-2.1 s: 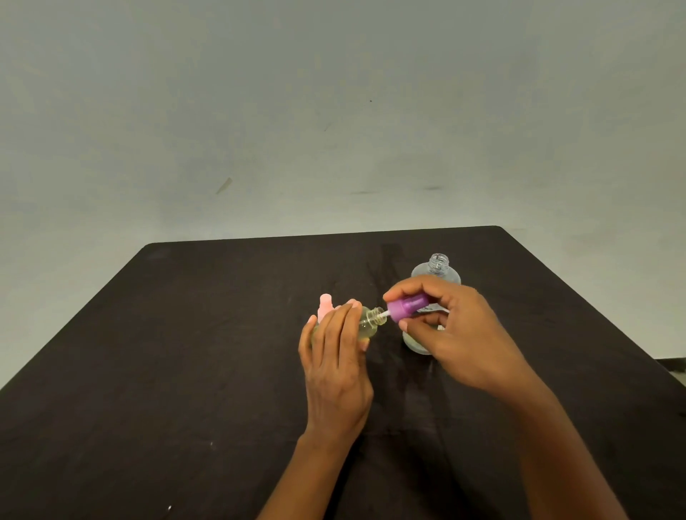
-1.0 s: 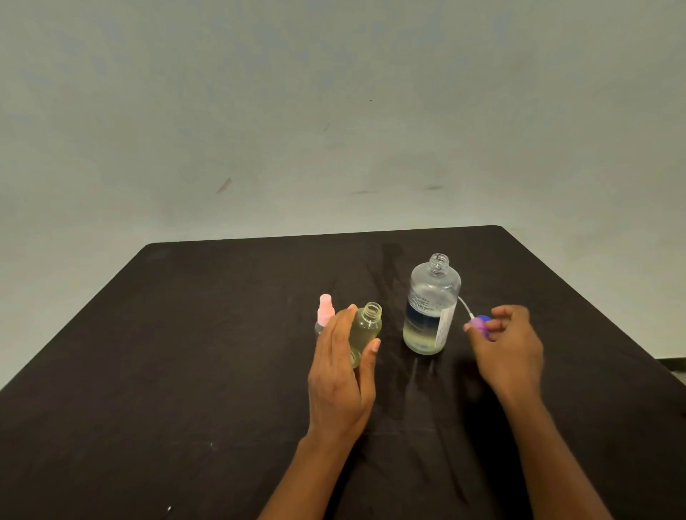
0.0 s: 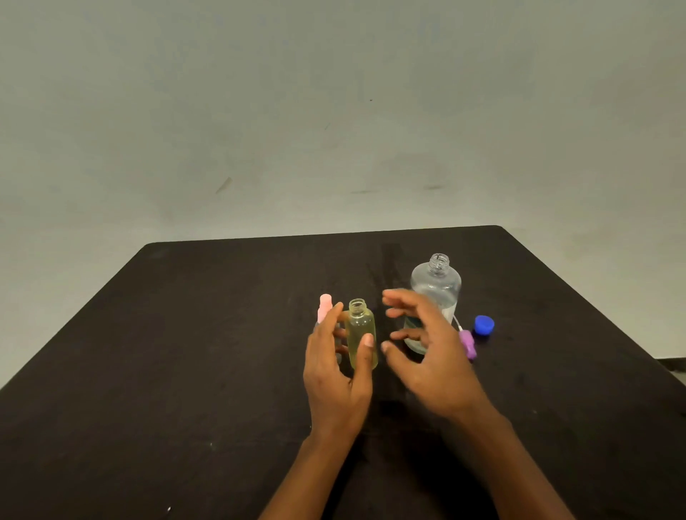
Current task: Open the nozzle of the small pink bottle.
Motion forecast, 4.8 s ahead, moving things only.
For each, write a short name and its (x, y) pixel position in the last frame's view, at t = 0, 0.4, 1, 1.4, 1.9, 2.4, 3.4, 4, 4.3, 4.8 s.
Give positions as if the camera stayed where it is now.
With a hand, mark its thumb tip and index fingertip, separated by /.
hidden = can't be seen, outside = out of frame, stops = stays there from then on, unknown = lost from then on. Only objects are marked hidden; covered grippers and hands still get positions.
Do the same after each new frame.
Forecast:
small yellow-green bottle: (361, 335) (367, 313) (349, 320) (337, 325) (335, 315) stops
pink spray nozzle: (325, 308) (326, 310) (299, 304) (289, 292) (344, 301) (358, 307) (369, 303) (372, 304) stops
small clear bottle: (322, 338) (325, 344) (306, 332) (290, 326) (313, 320) (329, 324) (351, 338) (354, 338) stops
left hand: (368, 336)/(342, 302) (339, 325)/(307, 299) (326, 329)/(297, 307) (313, 321)/(281, 304) (322, 325)/(307, 295) (330, 330)/(321, 299) (364, 342)/(346, 318) (367, 344)/(348, 321) stops
right hand: (380, 343)/(382, 295) (353, 335)/(366, 280) (338, 336)/(351, 289) (323, 347)/(341, 294) (346, 302)/(347, 288) (357, 315)/(358, 281) (372, 301)/(378, 269) (377, 305)/(370, 277) (367, 308)/(379, 281) (375, 303)/(378, 276)

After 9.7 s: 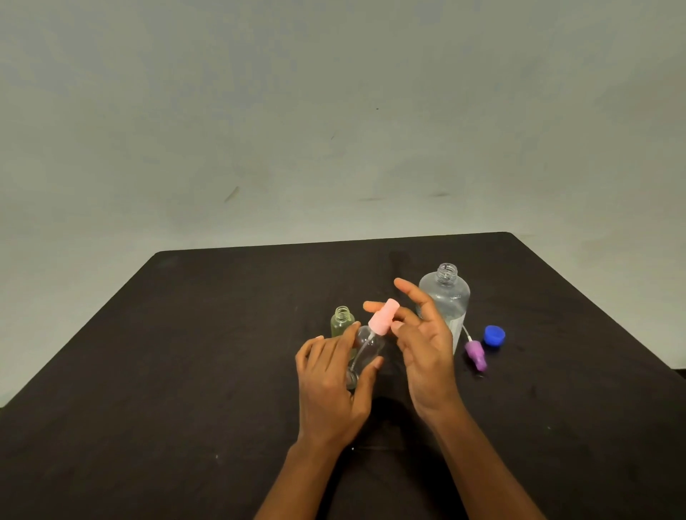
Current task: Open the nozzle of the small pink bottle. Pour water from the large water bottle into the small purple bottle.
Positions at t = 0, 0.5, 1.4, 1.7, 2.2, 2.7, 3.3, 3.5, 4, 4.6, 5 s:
pink spray nozzle: (383, 317) (385, 318) (387, 315) (386, 319) (392, 315) (411, 293) (526, 298) (516, 325) (514, 342) stops
small clear bottle: (364, 352) (365, 353) (365, 354) (365, 355) (367, 354) (364, 349) (337, 342) (327, 341) (297, 335) (222, 333) (215, 340)
left hand: (377, 357)/(361, 330) (378, 357)/(362, 331) (378, 360)/(363, 331) (379, 359)/(364, 329) (380, 359)/(365, 330) (378, 355)/(362, 326) (354, 342)/(333, 316) (344, 339)/(322, 314) (311, 329)/(292, 316) (234, 331)/(210, 324) (231, 335)/(198, 331)
right hand: (393, 317)/(395, 283) (386, 315)/(401, 280) (368, 323)/(377, 307) (376, 333)/(376, 285) (372, 316)/(379, 320) (399, 300)/(397, 288) (521, 290)/(532, 284) (515, 323)/(526, 316) (507, 345)/(528, 333) (474, 309)/(495, 290) (454, 304)/(473, 281)

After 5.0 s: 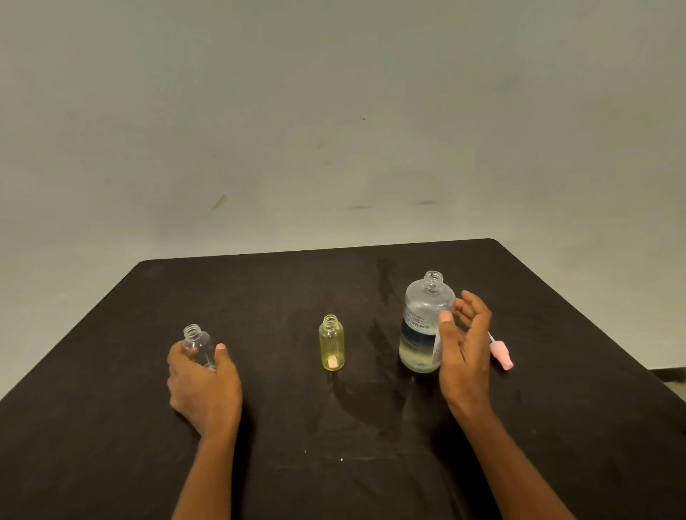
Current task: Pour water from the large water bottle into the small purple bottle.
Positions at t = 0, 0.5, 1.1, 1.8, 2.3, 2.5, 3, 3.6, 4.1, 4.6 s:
large clear labeled water bottle: (426, 325) (419, 315) (417, 315) (408, 316) (406, 322) (407, 323) (409, 323) (413, 323) (416, 321) (418, 320)
left hand: (217, 346)/(183, 342) (219, 352)/(164, 343) (358, 340)/(318, 314) (352, 345)/(329, 324) (358, 347)/(337, 323) stops
right hand: (441, 311)/(459, 289) (395, 311)/(431, 282) (393, 314)/(433, 283) (379, 326)/(420, 286) (380, 337)/(402, 291) (383, 341)/(396, 296) (391, 344)/(395, 293) (400, 347)/(394, 295) (405, 349)/(395, 298) (411, 345)/(397, 300)

